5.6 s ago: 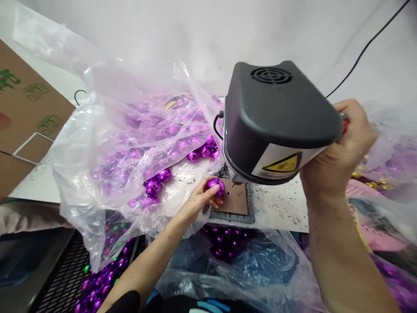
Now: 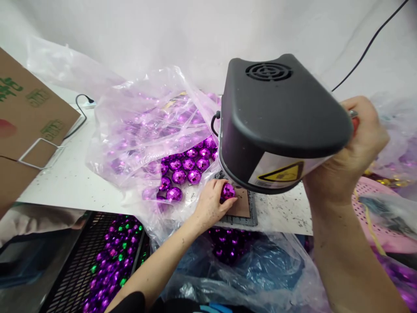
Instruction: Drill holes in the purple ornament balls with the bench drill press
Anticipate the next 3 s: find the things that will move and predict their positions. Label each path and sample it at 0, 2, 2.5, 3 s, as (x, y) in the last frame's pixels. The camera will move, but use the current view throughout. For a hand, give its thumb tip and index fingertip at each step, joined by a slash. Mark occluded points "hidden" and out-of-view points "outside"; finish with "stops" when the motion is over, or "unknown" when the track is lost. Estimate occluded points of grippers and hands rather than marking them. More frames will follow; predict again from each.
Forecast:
drill press feed lever with red grip: (354, 122) (308, 227) hidden hidden
left hand: (234, 196)/(231, 186) (241, 200)/(237, 187) (240, 201)/(234, 186) (211, 200)/(209, 183)
right hand: (328, 105)/(312, 125) (271, 207)/(276, 207) (342, 123)/(321, 139) (324, 104)/(311, 122)

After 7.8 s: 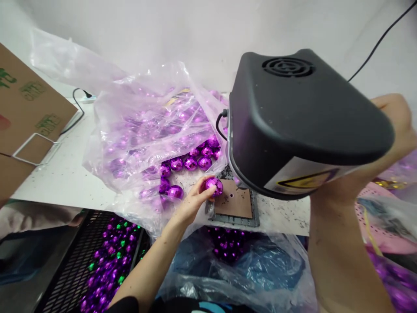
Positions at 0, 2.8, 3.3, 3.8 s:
purple ornament ball: (214, 187) (235, 194) (239, 224) hidden
left hand: (216, 187)/(216, 178) (244, 202)/(238, 186) (244, 236)/(245, 208) (207, 164)/(203, 155)

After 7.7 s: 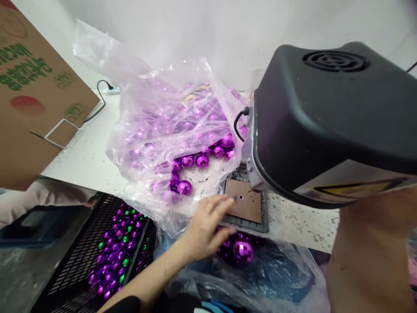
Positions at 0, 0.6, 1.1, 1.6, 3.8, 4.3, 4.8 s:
purple ornament ball: (184, 187) (218, 184) (236, 187) (246, 196) (245, 196) (224, 253) hidden
purple ornament ball: (202, 160) (202, 160) (202, 160) (202, 160) (202, 160) (203, 161) (222, 180)
left hand: (231, 228)/(232, 200) (213, 173)/(221, 175) (242, 189)/(238, 181) (251, 203)/(249, 190) (250, 205)/(251, 191) (211, 172)/(210, 161) (226, 182)/(225, 170)

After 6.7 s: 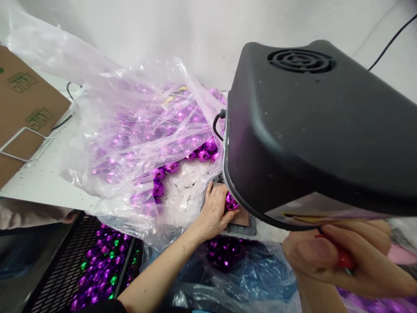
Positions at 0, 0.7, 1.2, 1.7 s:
drill press feed lever with red grip: (339, 256) (321, 249) hidden hidden
purple ornament ball: (232, 201) (232, 202) (232, 202) (178, 255)
left hand: (239, 211)/(240, 191) (238, 210)/(237, 192) (234, 209)/(236, 193) (186, 260)/(171, 240)
right hand: (303, 222)/(307, 225) (299, 242)/(299, 231) (358, 189)/(323, 186) (362, 109)/(336, 132)

